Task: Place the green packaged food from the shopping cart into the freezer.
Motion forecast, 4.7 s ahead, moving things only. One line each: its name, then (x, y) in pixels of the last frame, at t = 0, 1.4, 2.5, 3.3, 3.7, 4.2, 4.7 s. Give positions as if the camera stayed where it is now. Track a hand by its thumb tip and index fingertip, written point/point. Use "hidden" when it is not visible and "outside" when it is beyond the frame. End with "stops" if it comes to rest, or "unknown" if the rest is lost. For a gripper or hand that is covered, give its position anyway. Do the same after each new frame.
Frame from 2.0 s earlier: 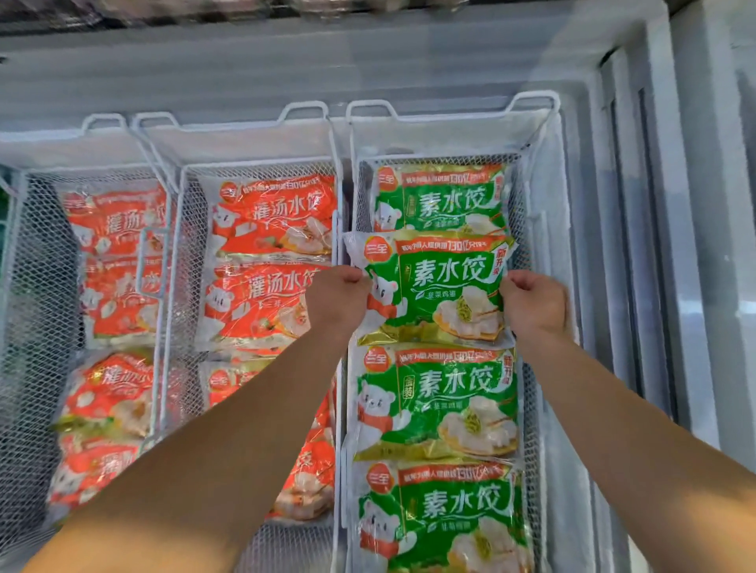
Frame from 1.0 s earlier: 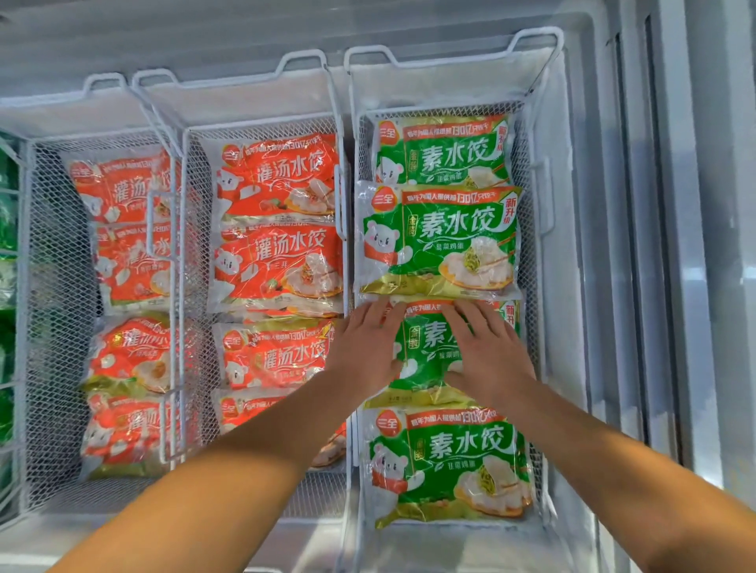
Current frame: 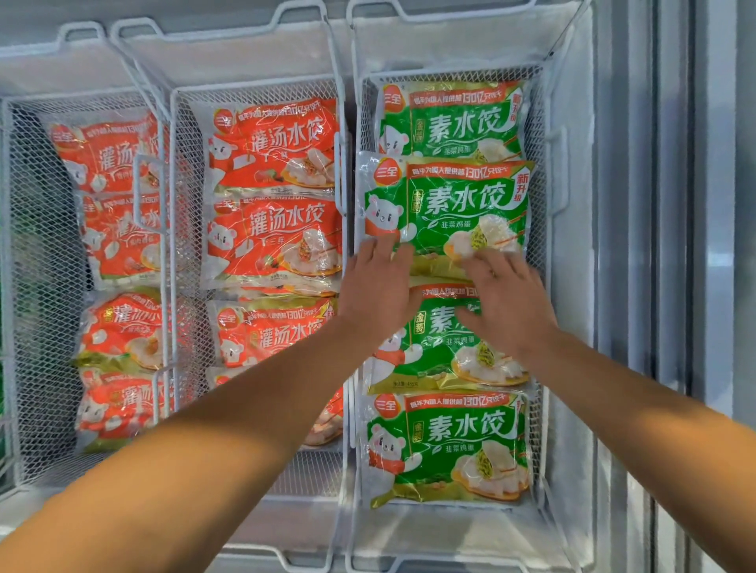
left hand: (419, 288)/(409, 242) (401, 538)/(398, 468) outside outside outside outside outside
right hand: (456, 308)/(462, 258) (470, 564)/(504, 505) outside outside outside outside outside

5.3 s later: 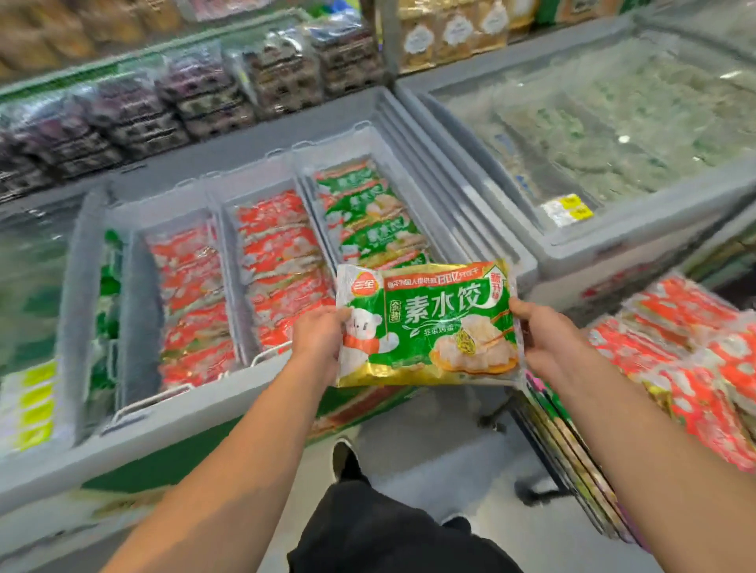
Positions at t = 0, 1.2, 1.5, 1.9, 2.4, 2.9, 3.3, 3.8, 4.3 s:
green dumpling bag: (429, 324) (343, 197) (339, 176) (337, 171) (342, 175) stops
left hand: (346, 314)/(347, 312) (297, 194)/(297, 191) (304, 176)/(304, 178) (315, 171)/(309, 168) (323, 178)/(311, 176) (314, 183)/(312, 184) (329, 202)/(326, 183) (320, 185)/(311, 177) (344, 228)/(339, 220)
right hand: (495, 301)/(484, 304) (371, 165)/(376, 175) (364, 147)/(364, 145) (366, 146)/(364, 153) (361, 171)/(367, 167) (369, 163)/(367, 159) (367, 181)/(362, 163) (362, 182)/(363, 168) (387, 233)/(397, 220)

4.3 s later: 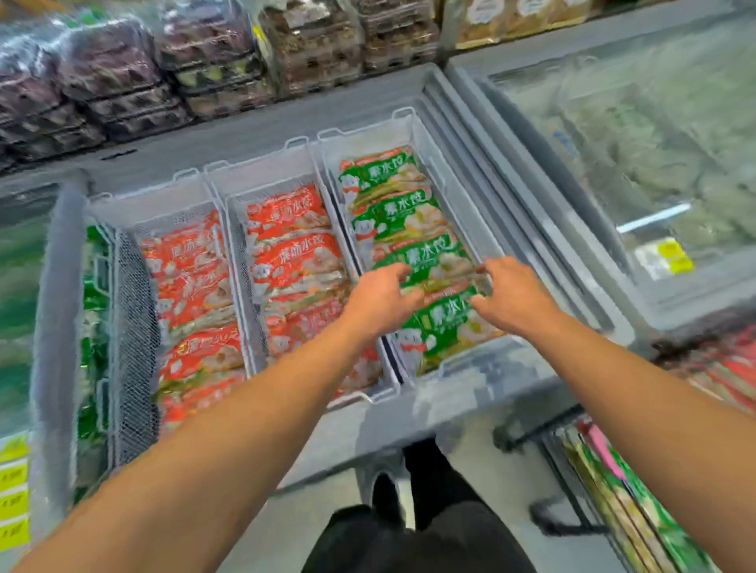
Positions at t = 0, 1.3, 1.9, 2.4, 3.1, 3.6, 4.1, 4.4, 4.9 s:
green dumpling bag: hidden (731, 521) (648, 487) (656, 506) outside (718, 453) (473, 344) (430, 307) (445, 308)
left hand: (421, 293)/(408, 273) (734, 517)/(709, 485) (644, 451)/(624, 426) (617, 442)/(616, 447) (732, 457)/(730, 459) (619, 413)/(623, 419) (386, 347)/(386, 350) (362, 317)/(360, 318) (396, 331)/(397, 327)
right hand: (471, 300)/(480, 277) outside (669, 542)/(665, 542) outside/(691, 572) outside outside (546, 325)/(541, 328) (498, 278)/(493, 281) (491, 283)/(492, 291)

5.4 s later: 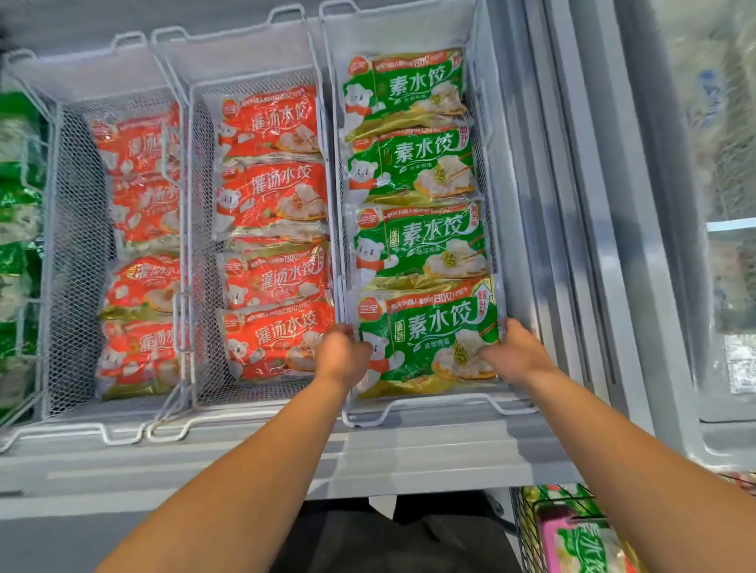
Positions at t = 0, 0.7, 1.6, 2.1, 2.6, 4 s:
green dumpling bag: outside outside outside outside (572, 556) outside
left hand: (364, 345)/(352, 328) (403, 413)/(406, 387) outside (617, 570)/(605, 535) (575, 520)/(571, 496) outside
right hand: (482, 350)/(487, 332) (522, 448)/(530, 426) outside outside outside outside

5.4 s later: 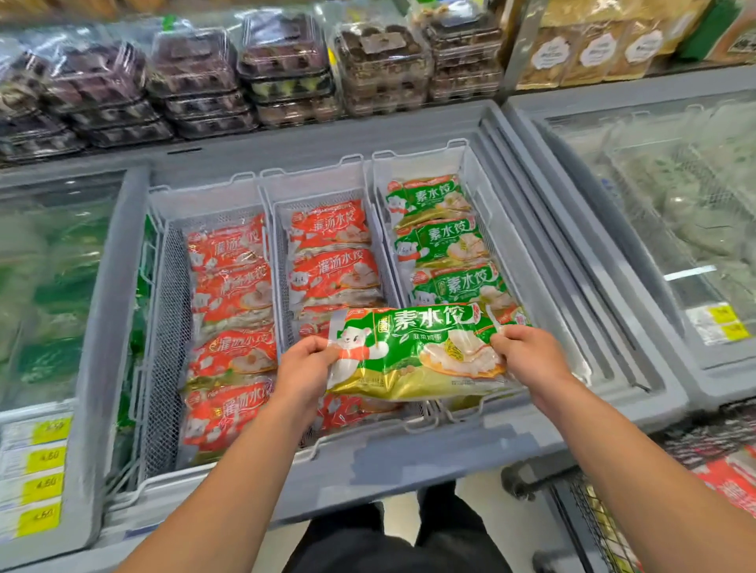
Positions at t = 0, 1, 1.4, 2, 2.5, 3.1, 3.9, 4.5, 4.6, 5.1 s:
green dumpling bag: (419, 350) (456, 276) (458, 285) stops
green dumpling bag: outside outside outside outside outside outside outside (653, 563) (644, 554) (650, 562)
left hand: (336, 352)/(337, 356) (428, 293)/(420, 300) (419, 310)/(409, 302) (455, 311)/(445, 306) (580, 412)/(577, 402) outside (646, 548)/(626, 527) (615, 496)/(604, 488) (614, 491)/(603, 487) (620, 502)/(612, 495)
right hand: (495, 344)/(498, 357) (489, 279)/(495, 270) (501, 299)/(502, 285) (516, 312)/(519, 295) (663, 476)/(669, 452) outside outside outside outside outside

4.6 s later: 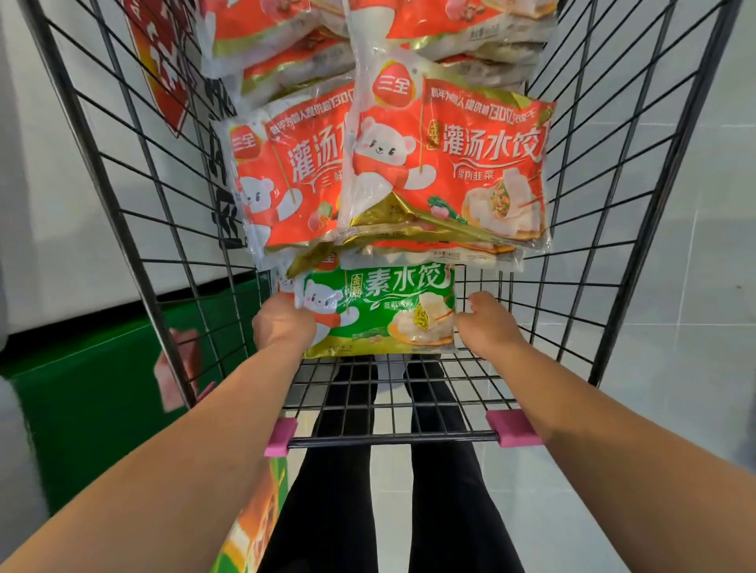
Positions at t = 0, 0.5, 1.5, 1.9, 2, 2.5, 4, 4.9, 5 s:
green dumpling bag: (373, 307) (382, 306) outside outside outside outside outside outside outside
left hand: (298, 308)/(298, 308) (311, 308)/(306, 308) outside outside outside outside outside outside outside
right hand: (459, 316)/(468, 301) (455, 309)/(451, 306) (507, 483)/(515, 510) outside outside outside outside outside outside

